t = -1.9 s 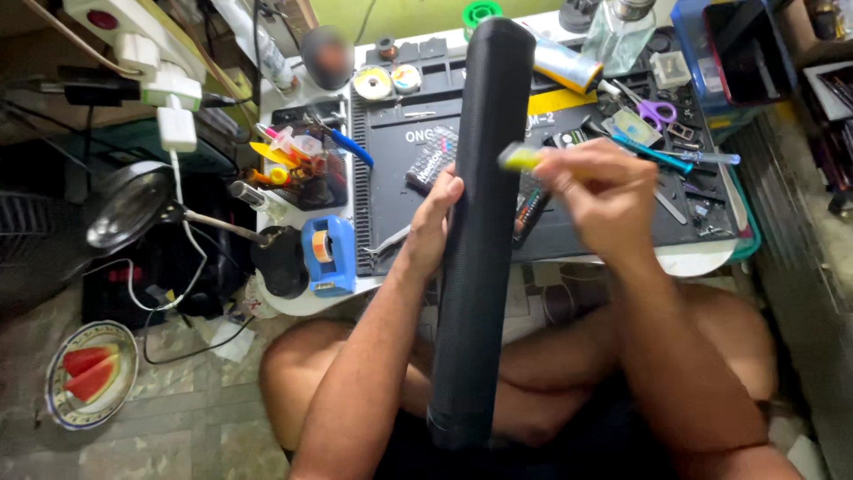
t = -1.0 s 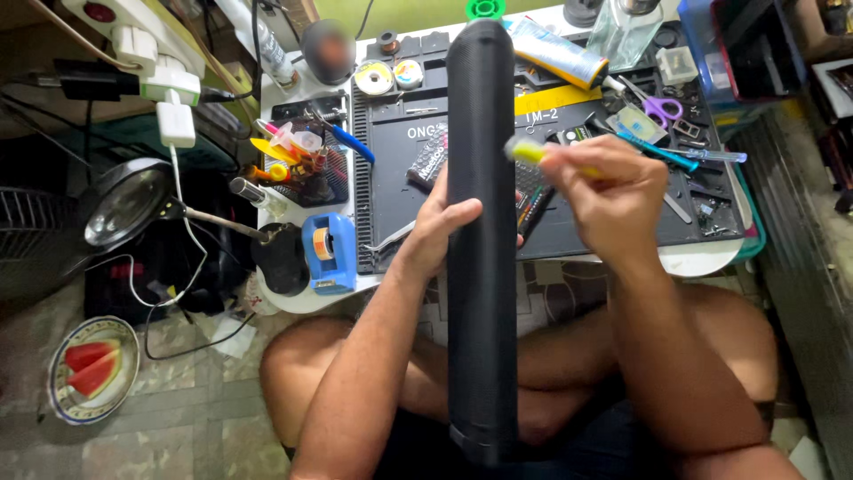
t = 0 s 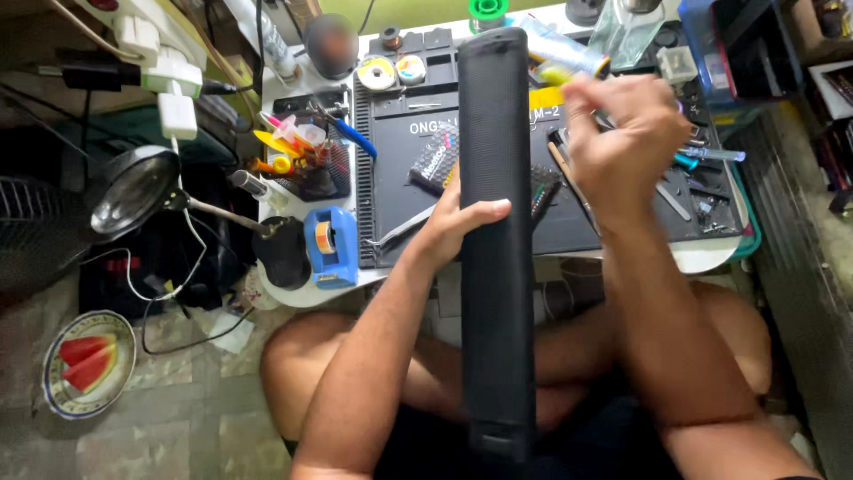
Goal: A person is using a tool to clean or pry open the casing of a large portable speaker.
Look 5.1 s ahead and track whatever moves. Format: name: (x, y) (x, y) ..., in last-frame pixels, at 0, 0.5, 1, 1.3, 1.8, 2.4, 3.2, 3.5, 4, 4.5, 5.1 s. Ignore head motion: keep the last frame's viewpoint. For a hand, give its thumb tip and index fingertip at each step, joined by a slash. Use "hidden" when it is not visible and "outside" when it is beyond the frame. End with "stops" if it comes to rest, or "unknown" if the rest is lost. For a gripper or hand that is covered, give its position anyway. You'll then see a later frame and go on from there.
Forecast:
long black speaker: (497, 243) (485, 237) (493, 242) (485, 244) (476, 244) (478, 248) (493, 244) (485, 244) (470, 234) (478, 230) (483, 225)
yellow toothbrush: (586, 93) (602, 28) (587, 62) (585, 45) (565, 78) (577, 70) (526, 132) (533, 119) (534, 107) (534, 140) (554, 96)
left hand: (504, 206)/(497, 155) (481, 202)/(492, 191) (494, 198)/(499, 185) (483, 196)/(493, 184) (468, 196)/(473, 197) (468, 195)/(480, 208) (446, 174)/(491, 160) (433, 159)/(494, 148) (439, 163)/(488, 157) (454, 168)/(443, 115) (487, 192)/(467, 133)
right hand: (573, 84)/(576, 74) (594, 17)/(587, 17) (569, 38)/(576, 33) (571, 34)/(582, 22) (550, 68)/(543, 62) (554, 65)/(559, 59) (471, 144)/(485, 176) (492, 114)/(487, 156) (477, 130)/(510, 122) (525, 142)/(510, 123) (535, 94)/(530, 80)

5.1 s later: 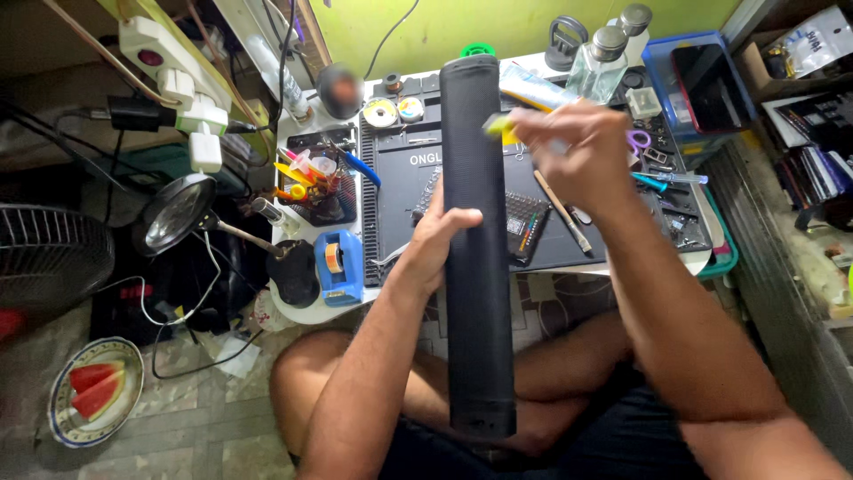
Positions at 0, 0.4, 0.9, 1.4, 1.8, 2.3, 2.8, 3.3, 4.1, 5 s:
yellow toothbrush: (533, 132) (539, 123) (547, 118) (544, 114) (518, 122) (516, 162) (529, 127) (532, 165) (522, 150) (514, 190)
left hand: (479, 215)/(460, 165) (496, 227)/(460, 156) (496, 224)/(447, 151) (496, 229)/(449, 154) (495, 240)/(449, 160) (472, 208)/(444, 152) (485, 192)/(479, 160) (466, 222)/(473, 158) (410, 163)/(447, 145) (402, 165)/(436, 147)
right hand: (517, 131)/(512, 120) (530, 126)/(514, 124) (534, 123)/(527, 113) (532, 114)/(526, 108) (489, 117)/(495, 101) (458, 193)/(485, 169) (493, 131)/(517, 122) (536, 160)/(525, 171) (524, 154)/(519, 155) (500, 186)/(509, 195)

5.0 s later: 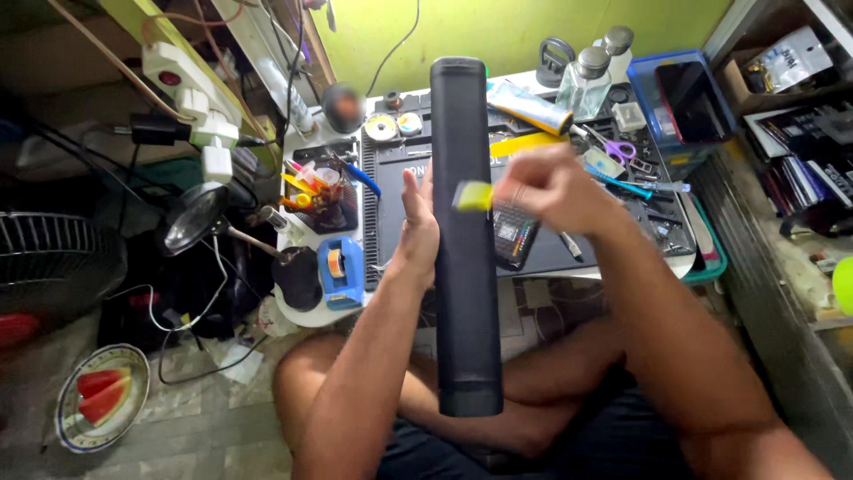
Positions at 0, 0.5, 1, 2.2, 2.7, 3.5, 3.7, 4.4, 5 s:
yellow toothbrush: (507, 196) (509, 174) (516, 153) (535, 161) (526, 156) (499, 196) (498, 202) (525, 163) (504, 207)
left hand: (402, 173)/(434, 157) (406, 174)/(433, 163) (408, 174)/(435, 160) (443, 177)/(464, 197) (440, 172)/(465, 195) (410, 178)/(440, 172) (405, 186)/(433, 180) (411, 176)/(440, 169) (404, 180)/(435, 173)
right hand: (493, 192)/(501, 201) (506, 172)/(512, 179) (520, 160)/(518, 163) (523, 163)/(512, 131) (517, 159)/(503, 154) (493, 180)/(482, 178) (477, 212)/(474, 201) (511, 164)/(511, 160) (485, 211)/(484, 205)

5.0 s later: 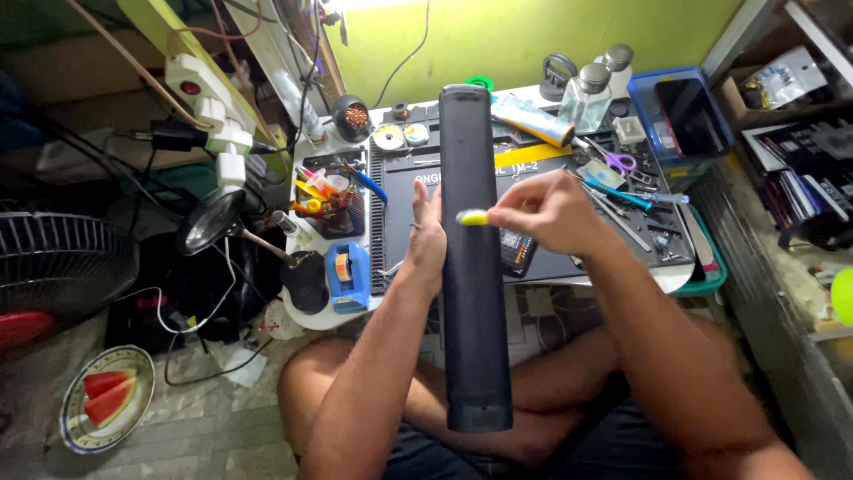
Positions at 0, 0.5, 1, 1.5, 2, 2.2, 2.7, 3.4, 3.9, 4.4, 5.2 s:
long black speaker: (472, 257) (486, 251) (475, 253) (467, 249) (457, 247) (463, 245) (464, 241) (463, 245) (467, 245) (478, 232) (464, 258)
yellow toothbrush: (509, 216) (520, 177) (533, 154) (527, 191) (527, 188) (515, 220) (511, 201) (494, 245) (499, 237) (506, 201) (515, 194)
left hand: (413, 189)/(442, 183) (458, 185)/(482, 197) (450, 177)/(484, 204) (459, 184)/(482, 208) (432, 182)/(452, 184) (436, 185)/(460, 185) (439, 184)/(436, 158) (417, 181)/(440, 162) (412, 184)/(434, 166) (462, 176)/(461, 185) (432, 162)/(463, 194)
right hand: (491, 219)/(490, 214) (475, 183)/(479, 195) (534, 162)/(520, 169) (521, 185)/(522, 208) (515, 193)/(508, 189) (495, 222)/(495, 219) (491, 202)/(493, 208) (473, 254)/(482, 251) (477, 246)/(488, 245) (464, 221)/(485, 185) (498, 191)/(481, 171)

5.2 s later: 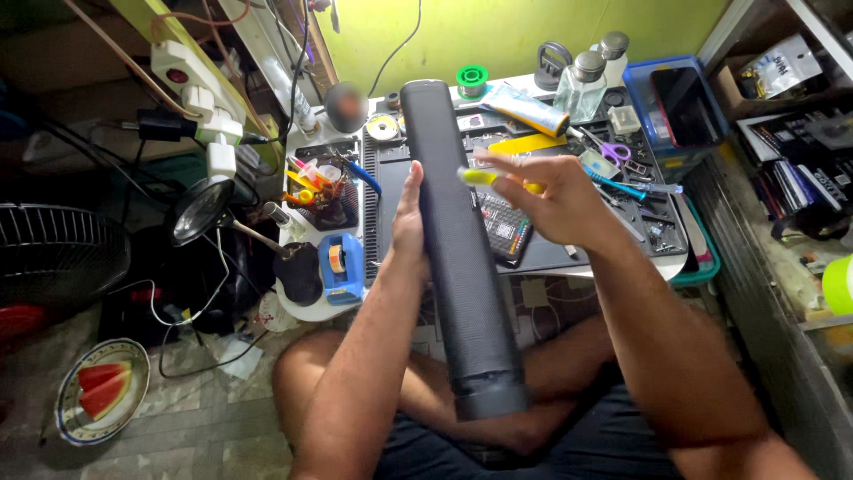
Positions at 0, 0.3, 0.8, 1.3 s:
yellow toothbrush: (509, 183) (524, 156) (514, 161) (499, 174)
left hand: (424, 150)/(456, 183) (420, 154)/(452, 190) (425, 162)/(454, 198) (425, 165)/(463, 201)
right hand: (492, 180)/(474, 159) (512, 161)/(500, 147) (500, 162)/(492, 153) (492, 177)/(477, 171)

